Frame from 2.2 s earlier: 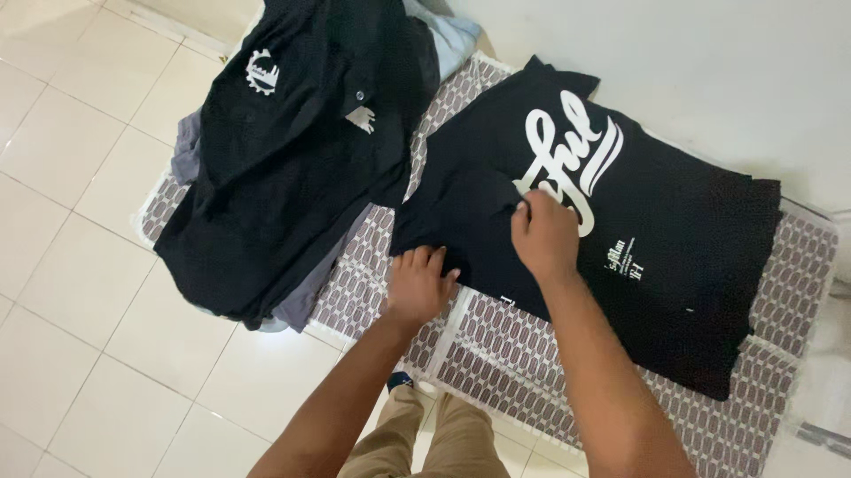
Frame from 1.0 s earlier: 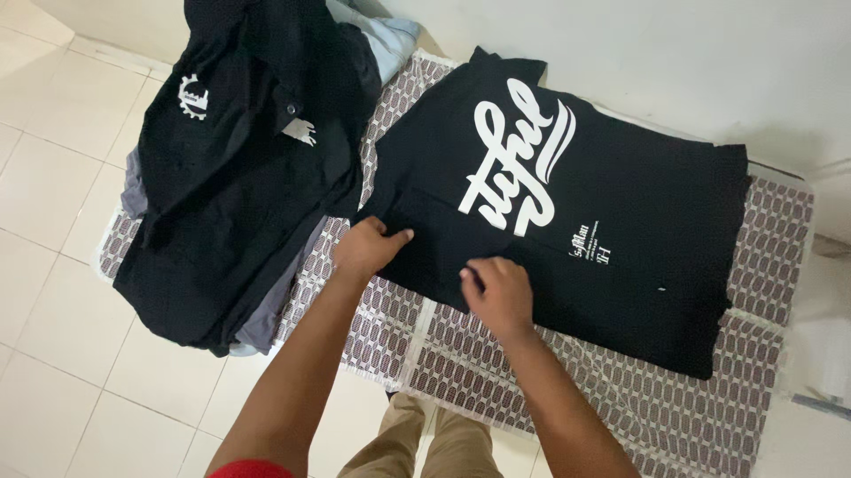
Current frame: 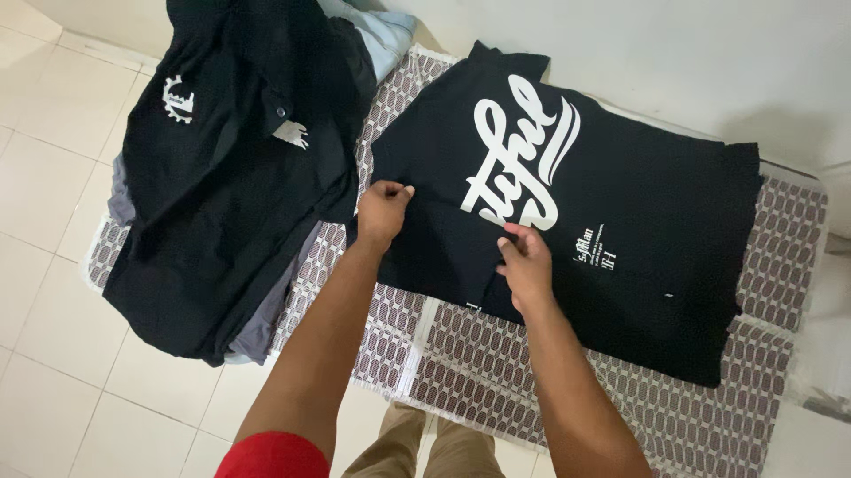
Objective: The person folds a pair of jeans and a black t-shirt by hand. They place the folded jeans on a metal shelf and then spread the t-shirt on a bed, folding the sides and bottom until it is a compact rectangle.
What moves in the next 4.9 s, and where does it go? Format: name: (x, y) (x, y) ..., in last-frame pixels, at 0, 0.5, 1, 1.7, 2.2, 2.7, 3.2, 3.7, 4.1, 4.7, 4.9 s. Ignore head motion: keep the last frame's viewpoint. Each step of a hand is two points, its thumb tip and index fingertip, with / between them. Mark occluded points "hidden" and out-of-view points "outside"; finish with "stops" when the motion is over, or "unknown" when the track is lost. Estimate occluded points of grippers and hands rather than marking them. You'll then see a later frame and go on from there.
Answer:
black t-shirt with white lettering: (561, 219) (558, 220) (556, 221) (548, 219) (548, 222) (552, 217) (562, 228) (527, 281) stops
left hand: (412, 189)/(402, 190) (400, 238)/(382, 219) (419, 248)/(409, 217) (425, 255)/(388, 214) (378, 266)/(340, 257) (384, 263)/(365, 268) (365, 242)/(364, 230) (368, 329)/(365, 324) (364, 347)/(336, 328) (395, 344)/(364, 300) (435, 319)/(411, 275)
right hand: (498, 241)/(501, 227) (479, 274)/(496, 233) (476, 275)/(484, 248) (524, 306)/(553, 273) (623, 370)/(636, 343) (636, 357)/(639, 343) (726, 372)/(727, 360) (653, 442)/(660, 432) (629, 457)/(641, 449) (606, 392)/(651, 383) (593, 354)/(624, 334)

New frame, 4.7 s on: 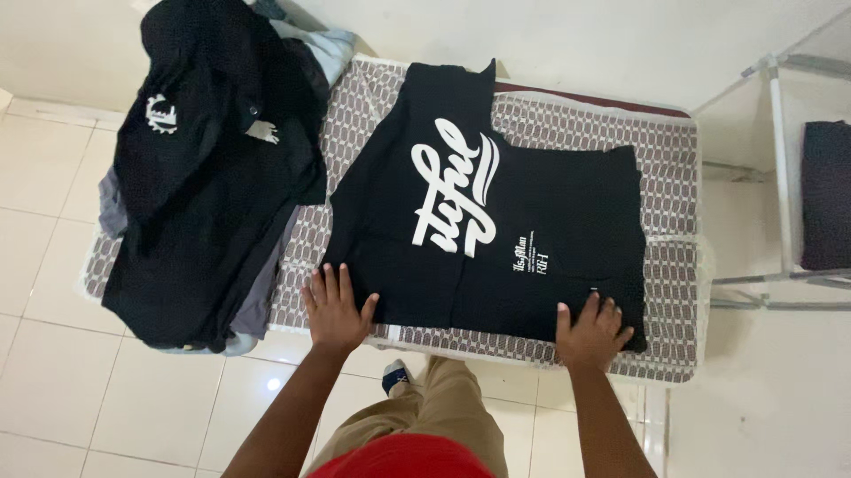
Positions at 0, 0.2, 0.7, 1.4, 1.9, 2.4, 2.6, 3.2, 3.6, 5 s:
black t-shirt with white lettering: (481, 228) (477, 227) (477, 220) (474, 212) (478, 211) (483, 203) (483, 225) (476, 268) (483, 265) (485, 272)
left hand: (376, 295)/(342, 263) (407, 266)/(380, 234) (437, 190)/(416, 163) (404, 161)/(378, 140) (405, 112)/(388, 96) (386, 104)/(379, 100) (368, 145)/(364, 138) (341, 244)/(342, 229) (364, 234)/(360, 209) (454, 248)/(429, 211)
right hand: (560, 306)/(595, 293) (542, 274)/(564, 254) (533, 201)/(546, 179) (570, 170)/(591, 150) (583, 167)/(588, 151) (609, 173)/(614, 169) (623, 207)/(631, 205) (615, 290)/(617, 280) (608, 278)/(609, 270) (551, 256)/(588, 240)

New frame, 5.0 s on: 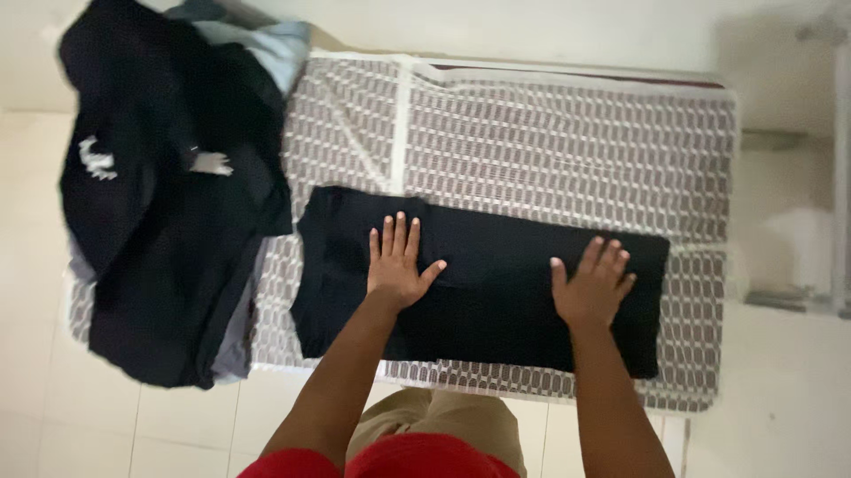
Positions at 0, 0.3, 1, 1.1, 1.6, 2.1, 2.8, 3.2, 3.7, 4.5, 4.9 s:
black t-shirt with white lettering: (479, 285) (469, 292) (450, 293) (450, 288) (445, 280) (443, 278) (445, 277) (451, 279) (458, 290) (476, 293) (477, 290)
left hand: (441, 263)/(412, 219) (368, 254)/(332, 222) (321, 243)/(308, 232) (322, 243)/(308, 229) (328, 231)/(311, 222) (325, 214)/(319, 208) (341, 238)/(306, 187) (347, 256)/(309, 189) (405, 322)/(381, 271) (498, 360)/(481, 309) (535, 375)/(535, 327)
right hand: (555, 262)/(599, 240) (522, 261)/(558, 239) (398, 232)/(414, 231) (401, 233)/(418, 231) (399, 231)/(408, 232) (403, 230)/(413, 232) (370, 256)/(386, 224) (396, 270)/(416, 235) (531, 310)/(560, 277) (619, 307)/(673, 289) (636, 299)/(665, 285)

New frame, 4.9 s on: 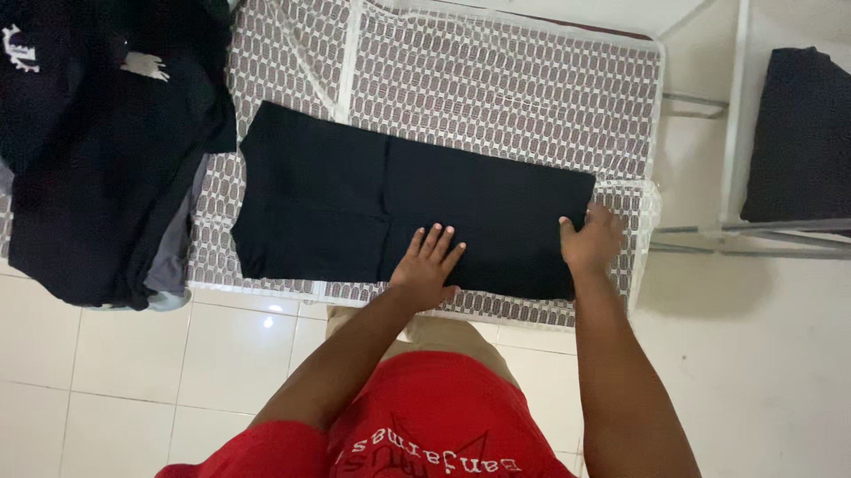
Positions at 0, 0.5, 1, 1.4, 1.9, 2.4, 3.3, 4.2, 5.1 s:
black t-shirt with white lettering: (410, 212) (419, 207) (421, 212) (418, 209) (419, 212) (424, 214) (419, 211) (379, 209) (370, 205)
left hand: (460, 289)/(463, 245) (506, 270)/(511, 240) (510, 255)/(515, 225) (512, 257)/(520, 225) (513, 259)/(523, 222) (519, 269)/(529, 231) (577, 295)/(585, 281) (434, 280)/(428, 270) (430, 241)/(417, 234)
right hand: (561, 222)/(587, 208) (578, 217)/(596, 210) (587, 233)/(598, 222) (587, 215)/(592, 202) (586, 188)/(607, 181) (603, 177)/(615, 172) (589, 186)/(601, 175) (447, 169)/(461, 153) (446, 188)/(431, 181)

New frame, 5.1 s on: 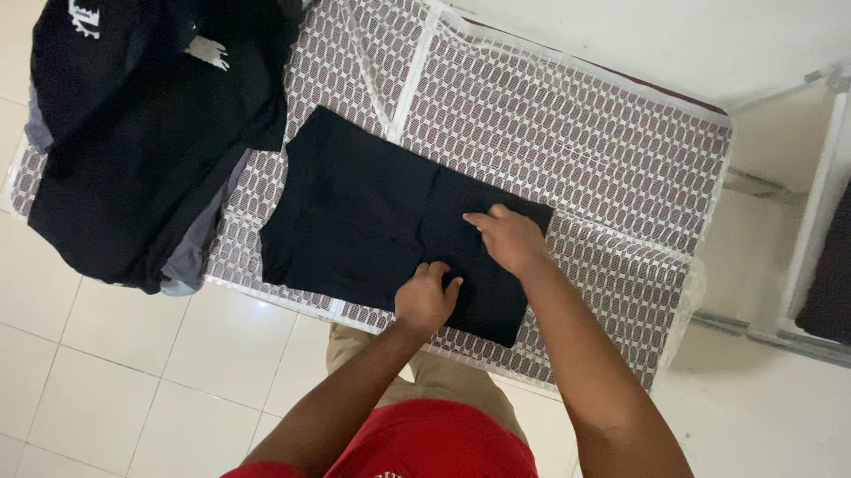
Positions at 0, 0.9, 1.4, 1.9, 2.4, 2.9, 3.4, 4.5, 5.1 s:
black t-shirt with white lettering: (403, 230) (395, 231) (402, 228) (403, 226) (403, 226) (402, 219) (387, 223) (358, 206) (359, 205)
left hand: (458, 281)/(444, 269) (454, 271)/(446, 272) (476, 298)/(471, 254) (480, 307)/(468, 255) (482, 316)/(468, 255) (500, 345)/(516, 320) (451, 337)/(457, 321) (352, 290)/(346, 275) (409, 288)/(377, 247)
right hand: (485, 230)/(471, 219) (486, 186)/(486, 183) (472, 221)/(473, 196) (478, 224)/(495, 189) (501, 235)/(523, 205) (543, 213)/(556, 209) (512, 179)/(515, 166) (392, 168)/(396, 144) (395, 203)/(401, 163)

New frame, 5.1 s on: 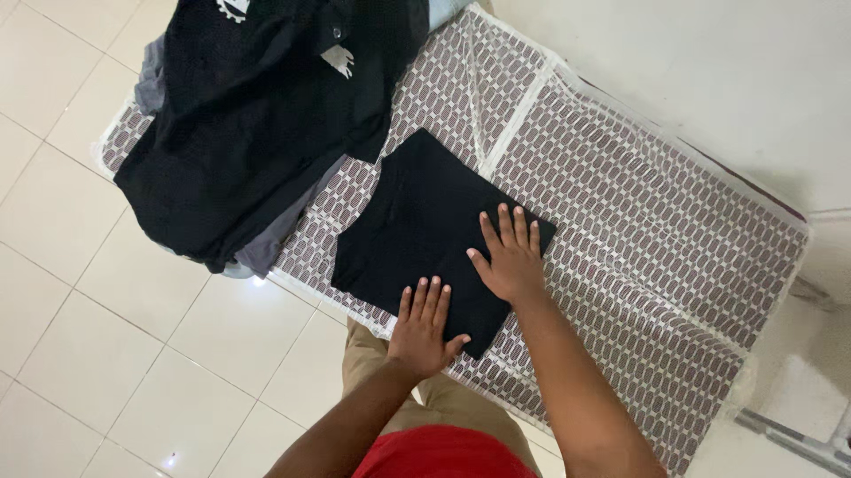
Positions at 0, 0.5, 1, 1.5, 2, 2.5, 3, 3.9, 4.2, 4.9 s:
black t-shirt with white lettering: (436, 243) (435, 242) (430, 242) (436, 243) (433, 248) (436, 248) (433, 242) (406, 217) stops
left hand: (467, 335)/(443, 286) (473, 344)/(439, 286) (473, 357)/(438, 285) (469, 364)/(438, 286) (474, 369)/(455, 301) (477, 365)/(477, 331) (452, 344)/(451, 327) (356, 259)/(343, 256) (354, 262)/(342, 258) (421, 259)/(376, 216)
right hand: (470, 249)/(485, 213) (455, 267)/(467, 226) (494, 235)/(519, 200) (473, 300)/(489, 260) (517, 248)/(546, 222) (532, 243)/(559, 232) (538, 221)/(549, 208) (416, 154)/(428, 140) (419, 154)/(431, 143) (394, 210)/(398, 171)

